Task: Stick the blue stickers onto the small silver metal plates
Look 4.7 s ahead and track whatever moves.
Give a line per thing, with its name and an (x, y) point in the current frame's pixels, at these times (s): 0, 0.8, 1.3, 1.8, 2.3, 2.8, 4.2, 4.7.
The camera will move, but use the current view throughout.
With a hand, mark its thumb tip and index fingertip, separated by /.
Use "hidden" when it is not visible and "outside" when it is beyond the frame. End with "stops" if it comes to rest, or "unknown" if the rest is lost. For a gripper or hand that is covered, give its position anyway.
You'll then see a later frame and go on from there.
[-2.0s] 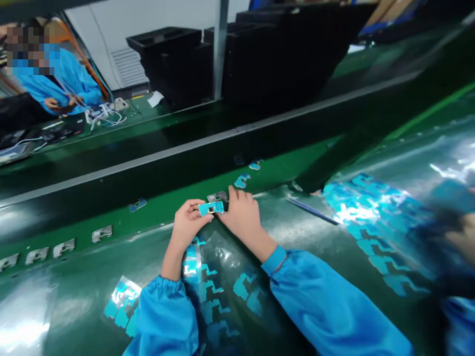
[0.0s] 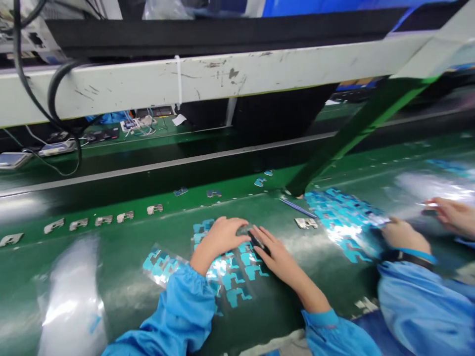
silver metal plate: (155, 209) (155, 209) (162, 207) (168, 206) (174, 205) (226, 194) (235, 199) (236, 199)
blue sticker: (246, 247) (255, 203) (241, 189) (239, 190) (241, 194) (237, 197) (234, 201) (233, 201)
clear sticker backing sheet: (250, 259) hidden hidden (244, 240) stops
left hand: (249, 240)/(250, 226) (243, 234)/(241, 237) unknown
right hand: (256, 248)/(250, 233) (266, 207)/(265, 205) (250, 196)/(250, 197) (248, 197)/(252, 198) (247, 200)/(251, 200) (244, 201)/(247, 201) (241, 204)/(242, 206) (239, 204)/(241, 206)

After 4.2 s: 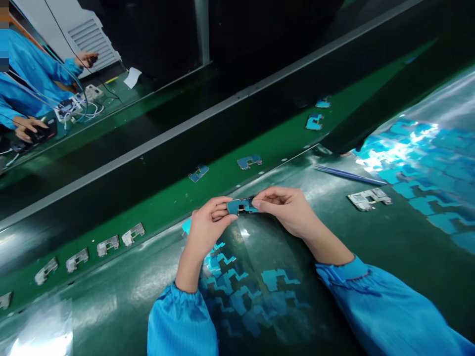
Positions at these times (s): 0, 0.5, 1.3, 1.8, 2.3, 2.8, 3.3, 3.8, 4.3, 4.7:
silver metal plate: (242, 207) (246, 209) (252, 214) (257, 225) (203, 204) (197, 202) stops
blue sticker: (240, 206) (244, 209) (250, 213) (254, 222) (203, 203) (195, 202) stops
blue sticker: (275, 279) (275, 279) (275, 279) (275, 279) (275, 279) (260, 217) (285, 193) (274, 185) (275, 173) (273, 176)
blue sticker: (281, 302) (281, 302) (281, 302) (281, 302) (281, 302) (302, 278) (326, 253) (286, 215) (283, 204) (293, 236)
clear sticker backing sheet: (271, 271) (271, 271) (271, 271) (271, 271) (271, 271) (262, 232) (301, 249) (286, 229) (275, 205) (284, 226)
left hand: (238, 217)/(231, 201) (237, 217)/(230, 204) (238, 218)/(229, 202) (243, 215)/(231, 207) (205, 199)/(203, 191) (256, 218)/(255, 221) (282, 245)/(271, 248) (264, 230)/(258, 215) (251, 234)/(250, 224) (237, 236)/(238, 219)
right hand: (252, 204)/(254, 204) (250, 205)/(252, 205) (246, 204)/(259, 203) (240, 207)/(247, 205) (284, 277)/(271, 246) (273, 223)/(268, 213) (300, 195)/(299, 194) (292, 189)/(289, 186) (291, 180)/(289, 176) (291, 180)/(288, 177)

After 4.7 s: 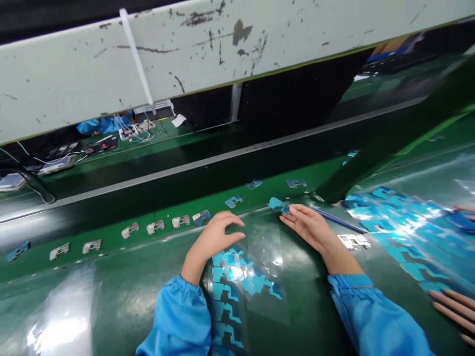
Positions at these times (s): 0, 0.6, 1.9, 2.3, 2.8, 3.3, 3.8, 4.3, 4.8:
silver metal plate: (200, 218) hidden (255, 216) (255, 215) (256, 215) (258, 216) (259, 217) (262, 216) (265, 219)
blue sticker: (278, 205) (281, 204) (253, 219) (252, 219) (252, 218) (254, 219) (254, 219) (257, 219) (259, 220)
blue sticker: (289, 253) (300, 301) stops
clear sticker backing sheet: (282, 242) (291, 273) stops
left hand: (247, 236)/(249, 227) (230, 216)/(234, 215) (247, 231)/(242, 218) (248, 233)/(244, 219) (248, 232)/(244, 220) (248, 232)/(245, 221) (249, 233)/(244, 221) (250, 232)/(244, 222) (253, 229)/(246, 220)
right hand: (291, 210)/(290, 209) (293, 209)/(292, 208) (263, 220)/(262, 221) (262, 220)/(262, 222) stops

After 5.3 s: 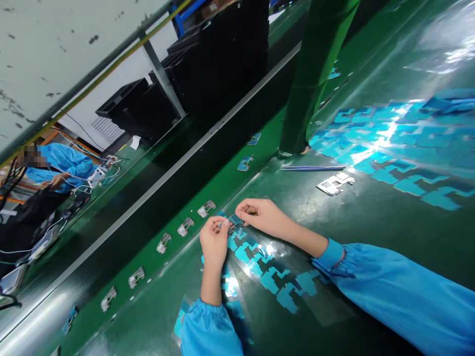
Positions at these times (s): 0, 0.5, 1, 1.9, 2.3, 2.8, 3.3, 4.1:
silver metal plate: (233, 222) (229, 199) (228, 184) stops
silver metal plate: (206, 209) (206, 209) (208, 207) (353, 202) stops
silver metal plate: (186, 226) (186, 226) (190, 224) (196, 214) (272, 240) (271, 234) (223, 223) (223, 222)
blue sticker: (233, 221) (227, 199) (227, 184) stops
blue sticker: (309, 282) (309, 282) (309, 282) (309, 282) (288, 276) (293, 255) (231, 212) (239, 213)
clear sticker backing sheet: (289, 262) (289, 262) (289, 262) (289, 262) (292, 277) (274, 253) hidden hidden
left hand: (229, 220)/(226, 222) (208, 218)/(212, 223) (194, 228)/(188, 222) (200, 218)/(194, 213) (280, 244)/(268, 225) (278, 242)/(269, 224) (231, 230)/(223, 217) (230, 230)/(223, 218)
right hand: (238, 215)/(237, 216) (239, 193)/(241, 187) (213, 213)/(211, 204) (331, 264)/(309, 239) (311, 275)/(289, 265) (314, 259)/(303, 246) (241, 215)/(246, 213) (244, 213)/(246, 210)

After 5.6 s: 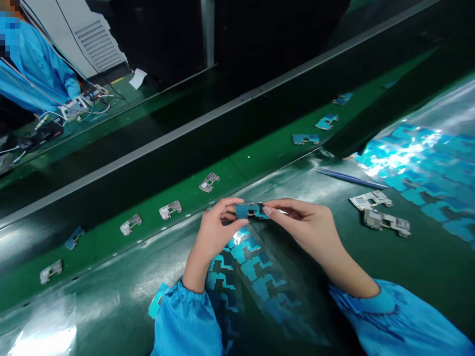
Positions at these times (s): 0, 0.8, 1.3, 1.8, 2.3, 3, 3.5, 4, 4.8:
silver metal plate: (251, 212) (252, 212) (251, 212) (251, 212) (261, 208) (317, 190) stops
silver metal plate: (209, 182) (209, 182) (209, 182) (209, 182) (209, 182) (209, 182) (209, 182) (238, 172) (212, 192)
blue sticker: (249, 211) (249, 211) (248, 211) (248, 212) (261, 208) (316, 190) stops
left hand: (248, 223)/(242, 202) (250, 223)/(244, 206) (249, 223)/(244, 205) (250, 223)/(243, 205) (247, 211)/(235, 201) (225, 200)/(224, 201) (211, 197)/(214, 203) (221, 194)/(215, 191) (213, 196)/(205, 188)
right hand: (264, 209)/(263, 208) (265, 210)/(264, 209) (265, 209)/(263, 209) (263, 205)/(263, 198) (270, 204)/(267, 193) (362, 211)/(403, 203) (289, 185)/(292, 166) (236, 181)/(244, 162) (280, 199)/(273, 196)

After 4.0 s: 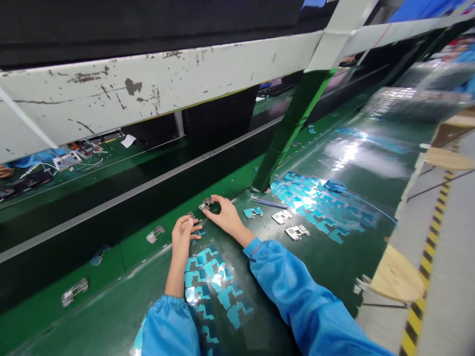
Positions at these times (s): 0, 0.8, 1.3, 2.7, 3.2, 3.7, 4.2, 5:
silver metal plate: (206, 204) (186, 217) (187, 212) (210, 225) (211, 224) (212, 222) (215, 223) (216, 190)
blue sticker: hidden (207, 257) (207, 257) (215, 231) (215, 231) (215, 231) (216, 231) (217, 191)
left hand: (194, 218)/(192, 218) (190, 221)/(185, 218) (190, 219)/(187, 220) (214, 240)/(213, 227) (215, 239)/(213, 226) (215, 238)/(212, 228) (217, 238)/(212, 228) (195, 218)/(196, 220)
right hand: (206, 211)/(210, 198) (233, 221)/(231, 220) (222, 246)/(213, 236) (222, 227)/(225, 228) (222, 227)/(225, 229) (222, 225)/(225, 228) (222, 226)/(226, 229) (223, 186)/(227, 184)

